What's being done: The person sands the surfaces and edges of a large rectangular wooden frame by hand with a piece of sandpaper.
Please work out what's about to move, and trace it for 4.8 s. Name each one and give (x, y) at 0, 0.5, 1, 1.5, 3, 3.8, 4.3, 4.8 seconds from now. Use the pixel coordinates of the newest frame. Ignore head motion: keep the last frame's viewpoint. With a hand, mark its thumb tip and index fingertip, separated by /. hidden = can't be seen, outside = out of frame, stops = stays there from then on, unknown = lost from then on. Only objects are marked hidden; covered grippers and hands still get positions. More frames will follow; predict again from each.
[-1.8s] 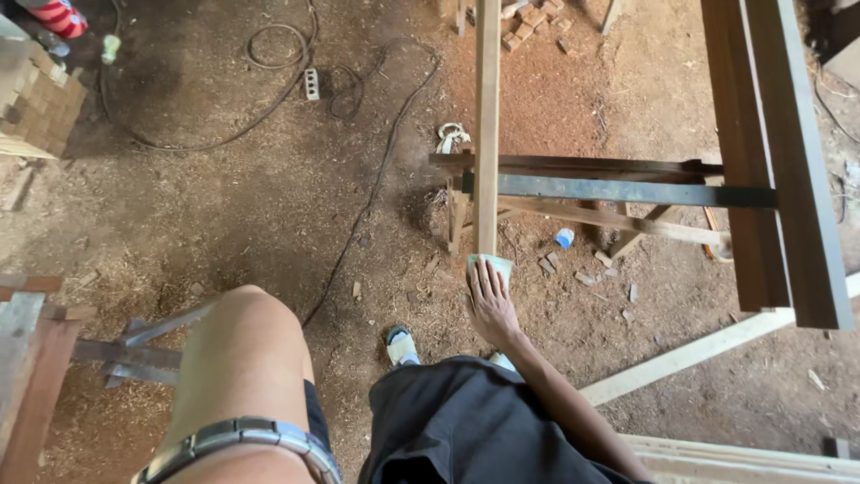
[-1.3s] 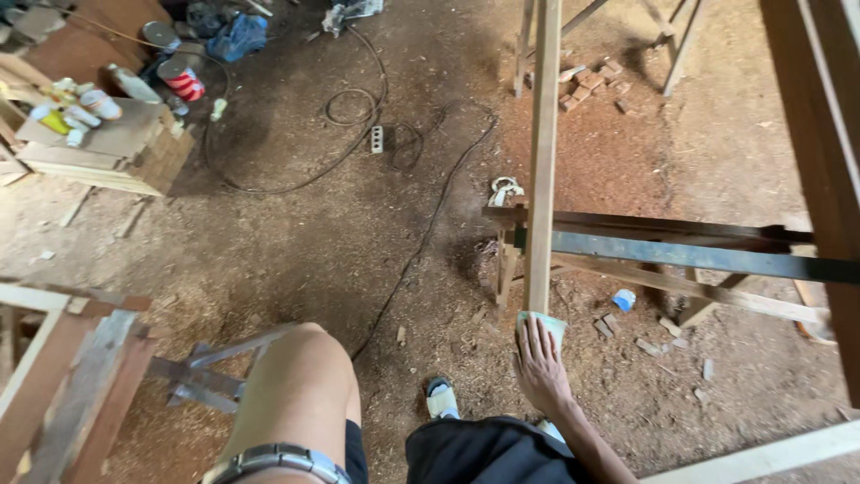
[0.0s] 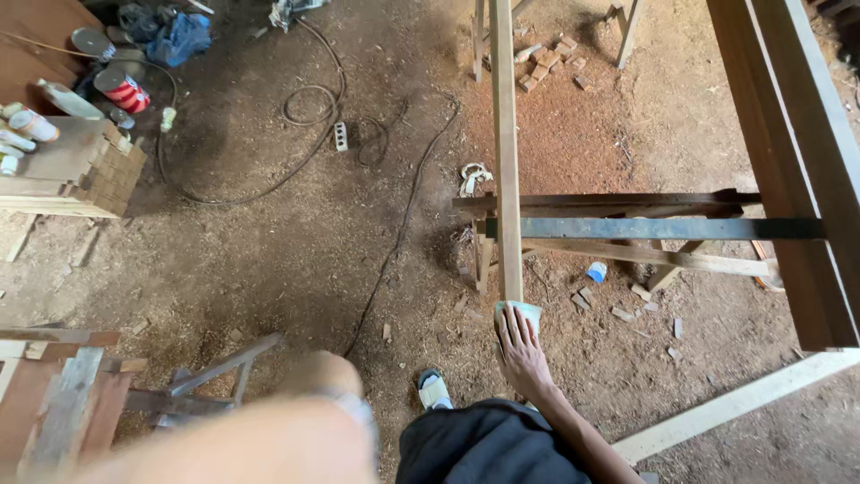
pale green sandpaper piece: (517, 317) (525, 320) (522, 316) (520, 308) (525, 294) (530, 312) (519, 307) (528, 308)
left hand: (360, 275)/(327, 244) (502, 320)/(514, 331) (475, 325)/(480, 339) (404, 365)/(401, 376) (419, 358)/(415, 373) (444, 342)/(450, 357) (503, 313)/(516, 323) (503, 294)/(510, 289)
right hand: (496, 345)/(503, 313) (502, 345)/(512, 315) (497, 339)/(507, 310) (492, 329)/(505, 302) (498, 314)/(506, 288) (501, 338)/(516, 304) (493, 333)/(501, 303) (499, 332)/(514, 301)

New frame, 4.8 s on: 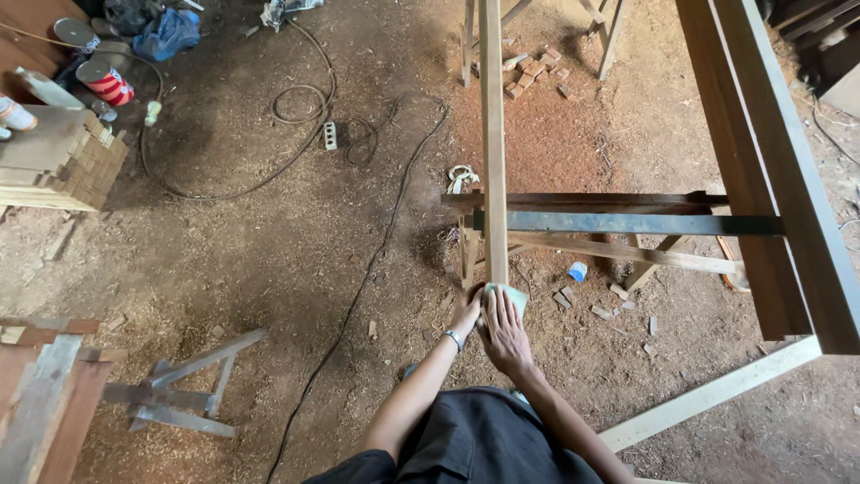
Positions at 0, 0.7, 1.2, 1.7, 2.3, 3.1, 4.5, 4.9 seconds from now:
left hand: (482, 288)/(488, 283) (481, 290)/(482, 269) (465, 279)/(504, 256) (461, 282)/(502, 252) (460, 270)/(505, 244) (462, 267)/(503, 242) (471, 265)/(501, 239) (478, 271)/(497, 237)
right hand: (480, 324)/(493, 294) (489, 323)/(492, 295) (483, 325)/(488, 297) (486, 335)/(490, 306) (480, 311)/(488, 284) (479, 335)/(487, 304) (470, 335)/(477, 307) (466, 325)/(470, 297)

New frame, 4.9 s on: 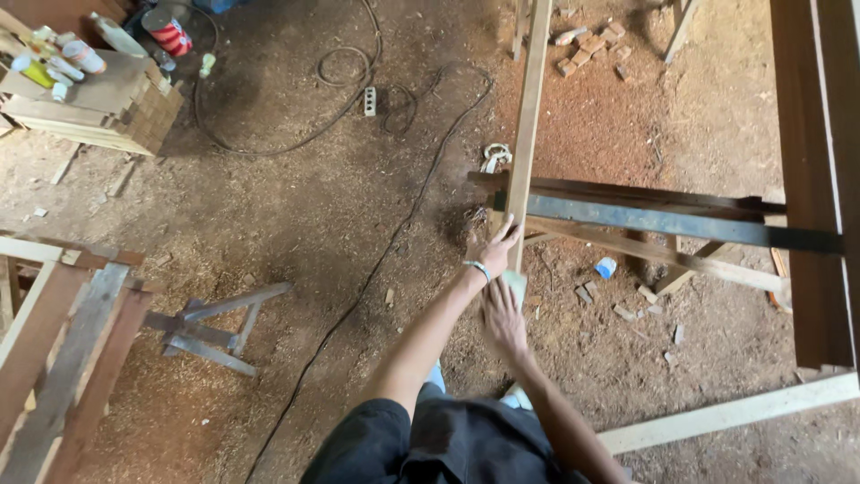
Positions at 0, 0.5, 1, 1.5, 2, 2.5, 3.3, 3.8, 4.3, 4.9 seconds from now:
left hand: (498, 253)/(522, 221) (509, 243)/(514, 218) (506, 239)/(517, 219) (514, 253)/(523, 232) (521, 258)/(516, 245) (512, 250)/(510, 217) (509, 242)/(512, 217) (516, 247)/(514, 221) (510, 253)/(512, 227) (516, 249)/(516, 230)
right hand: (477, 306)/(486, 279) (488, 308)/(497, 282) (483, 301)/(494, 275) (481, 305)/(492, 281) (484, 292)/(491, 269) (485, 296)/(498, 270) (498, 324)/(501, 290) (496, 317)/(499, 289) (486, 318)/(495, 290) (485, 314)/(492, 288)

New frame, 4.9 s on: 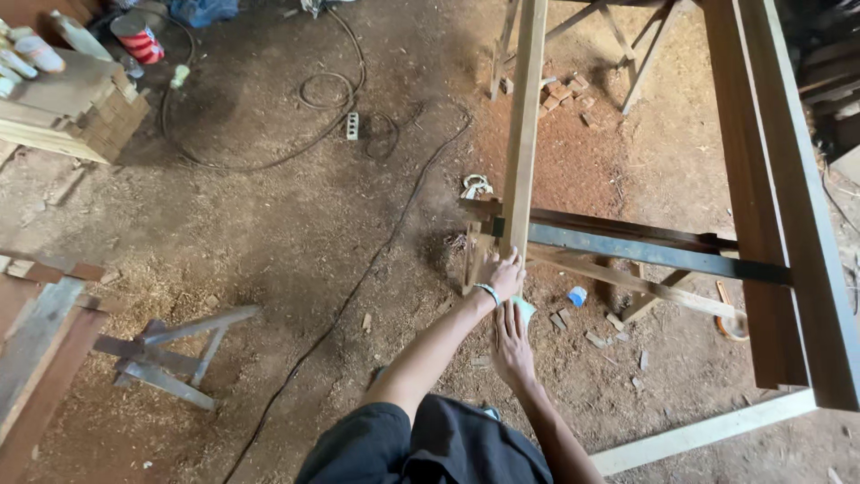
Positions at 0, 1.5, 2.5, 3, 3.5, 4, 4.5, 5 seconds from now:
pale green sandpaper piece: (521, 311) (522, 319) (515, 312) (516, 323) (513, 325) (526, 293) hidden hidden
right hand: (496, 336)/(503, 309) (489, 335)/(500, 309) (486, 334)/(489, 312) (484, 343)/(487, 321) (483, 343)/(485, 322) (492, 319)/(495, 294) (488, 309)/(484, 290) (490, 321)/(483, 308)

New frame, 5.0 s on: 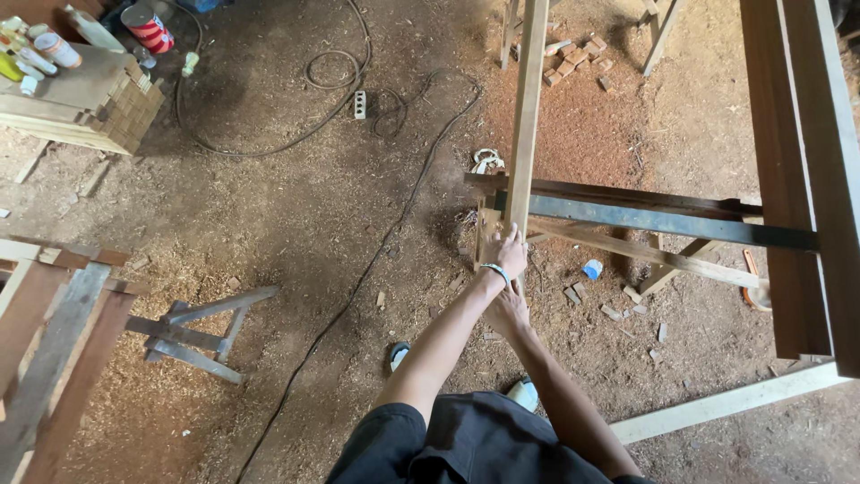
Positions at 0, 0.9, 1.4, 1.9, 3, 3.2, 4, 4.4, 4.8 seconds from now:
pale green sandpaper piece: hidden (526, 277) (527, 267) (528, 272) (518, 294) (516, 301) hidden hidden hidden
left hand: (526, 246)/(519, 229) (524, 248)/(519, 229) (525, 246)/(520, 229) (525, 247)/(522, 228) (517, 248)/(516, 232) (515, 245)/(510, 229) (508, 274)/(500, 227) (500, 285)/(505, 233) (505, 279)/(504, 235)
right hand: (491, 300)/(485, 287) (494, 297)/(495, 277) (496, 286)/(497, 265) (495, 288)/(500, 267) (484, 310)/(491, 288) (485, 321)/(491, 296) (665, 481)/(666, 468) outside outside

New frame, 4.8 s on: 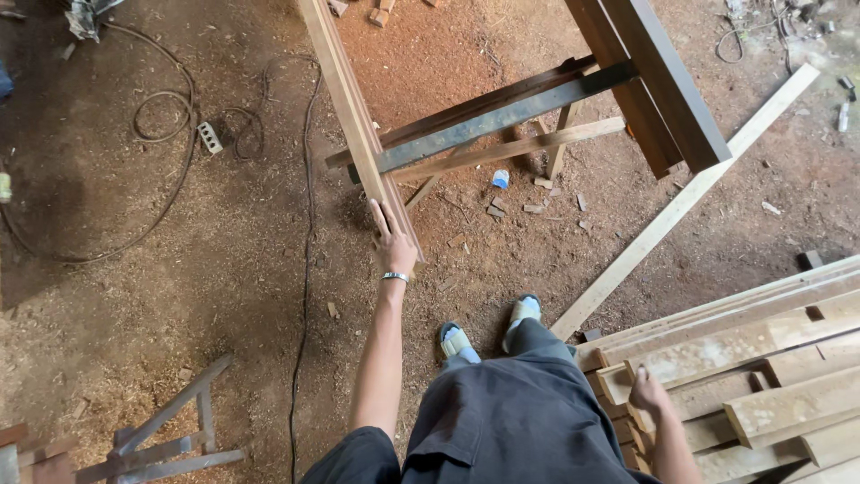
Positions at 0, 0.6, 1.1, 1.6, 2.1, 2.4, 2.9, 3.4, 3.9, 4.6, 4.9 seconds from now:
pale green sandpaper piece: hidden (720, 140) (690, 122) (702, 132) (707, 124) (695, 121) (681, 129) (654, 99) (648, 97) (668, 112) (652, 79)
left hand: (404, 236)/(378, 196) (402, 248)/(364, 227) (415, 251)/(369, 239) (417, 251)/(367, 240) (415, 251)/(368, 240) (434, 239)/(393, 225) (638, 194)/(607, 167) (676, 163)/(641, 161) (692, 156)/(640, 149) (685, 166)/(632, 156) (682, 165)/(643, 201)
right hand: (637, 361)/(636, 358) (703, 161)/(720, 141) (676, 127)/(695, 108) (679, 114)/(693, 105) (669, 112)/(696, 93) (658, 132)/(678, 107) (648, 152)/(662, 119) (633, 130)/(630, 100) (627, 126)/(621, 98) (643, 141)/(644, 108) (627, 106)/(629, 74)

